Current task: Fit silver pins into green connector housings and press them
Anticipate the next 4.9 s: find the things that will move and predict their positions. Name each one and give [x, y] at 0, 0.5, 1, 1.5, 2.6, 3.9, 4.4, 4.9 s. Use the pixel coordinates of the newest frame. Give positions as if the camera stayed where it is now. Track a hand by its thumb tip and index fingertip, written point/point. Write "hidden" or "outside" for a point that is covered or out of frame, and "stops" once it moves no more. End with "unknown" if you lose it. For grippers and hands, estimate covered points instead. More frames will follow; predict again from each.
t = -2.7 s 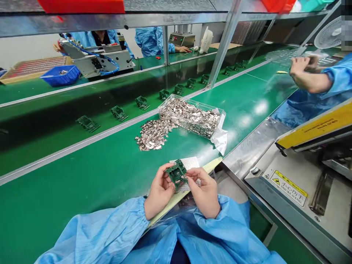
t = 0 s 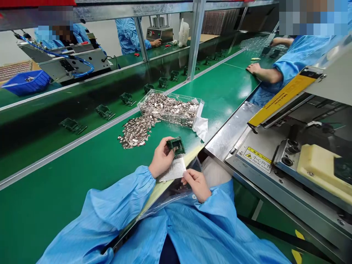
green connector housing: hidden hidden hidden hidden outside [235, 171] [223, 162] [49, 140]
green connector housing: [176, 147] [175, 147] [164, 153] [166, 155] outside outside hidden hidden
left hand: [177, 148]/[175, 140] [176, 148]/[174, 140] [165, 156]/[162, 149] [165, 159]/[165, 149] [263, 175]/[268, 157] [235, 180]/[248, 166] [219, 168]/[230, 154] [55, 137]/[31, 137]
right hand: [182, 172]/[181, 180] [181, 179]/[181, 189] [187, 168]/[182, 169] [169, 156]/[169, 160] outside unknown

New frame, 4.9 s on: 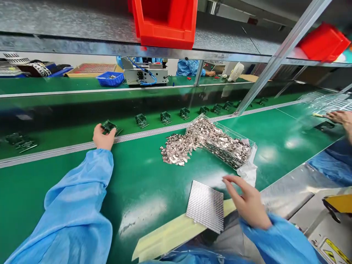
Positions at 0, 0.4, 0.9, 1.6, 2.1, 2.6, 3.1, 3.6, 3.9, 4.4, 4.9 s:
green connector housing: [109, 128] [122, 123] stops
green connector housing: [22, 142] [22, 142] [22, 142] [89, 144] [211, 202] [214, 209] [210, 210] [208, 211] [211, 222] [220, 203] [218, 202]
gridded sheet of small silver pieces: [206, 206] [206, 206] [206, 206] [206, 206] [206, 206] [206, 206] [206, 206] [206, 206] [206, 206] [212, 215] [219, 219]
left hand: [116, 129]/[102, 123] [86, 132]/[68, 127] [38, 148]/outside [101, 151]/[85, 145] [211, 214]/[205, 191] [211, 216]/[209, 196] [207, 214]/[204, 198] [205, 213]/[203, 200] [206, 225]/[205, 208] [222, 209]/[213, 191] [217, 204]/[214, 191]
right hand: [227, 183]/[223, 182] [188, 155]/[186, 157] [196, 161]/[198, 162] [201, 162]/[202, 162] [224, 211]/[226, 206] [216, 216]/[222, 207] [215, 213]/[219, 210] [211, 212]/[218, 219] [213, 222]/[222, 230] [225, 227]/[215, 233] [220, 226]/[213, 240]

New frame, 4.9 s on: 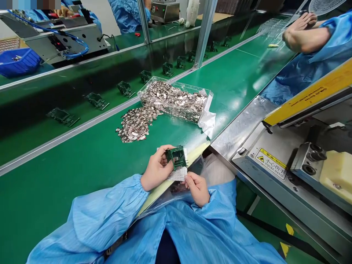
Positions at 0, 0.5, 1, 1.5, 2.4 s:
gridded sheet of small silver pieces: [178, 170] [177, 172] [170, 174] stops
right hand: [185, 174]/[184, 186] [184, 179]/[186, 188] [195, 179]/[190, 182] [200, 171]/[197, 163] [178, 161]/[178, 162]

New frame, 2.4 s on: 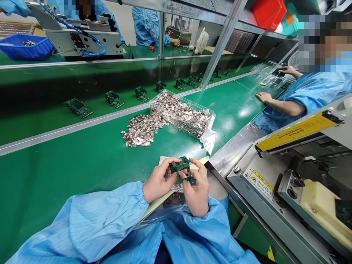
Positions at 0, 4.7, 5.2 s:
right hand: [183, 172]/[182, 173] [164, 135]/[163, 133] [157, 133]/[156, 133]

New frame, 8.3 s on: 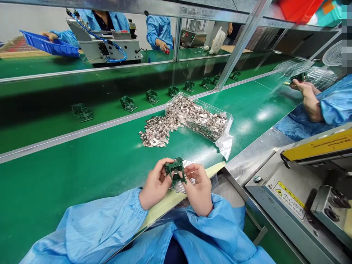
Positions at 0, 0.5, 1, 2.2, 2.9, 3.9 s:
green connector housing: [175, 171] [175, 174] [176, 180] [196, 169] stops
gridded sheet of small silver pieces: [181, 183] [181, 183] [181, 183] [189, 184] [192, 186] hidden
left hand: [174, 173]/[173, 161] [174, 174]/[173, 164] [176, 180]/[175, 169] [196, 170]/[195, 160] [194, 168]/[192, 158] [193, 174]/[190, 162]
right hand: [181, 173]/[185, 170] [178, 174]/[184, 173] [178, 181]/[191, 185] [196, 194]/[194, 203] [210, 180]/[208, 179] [195, 169]/[195, 172]

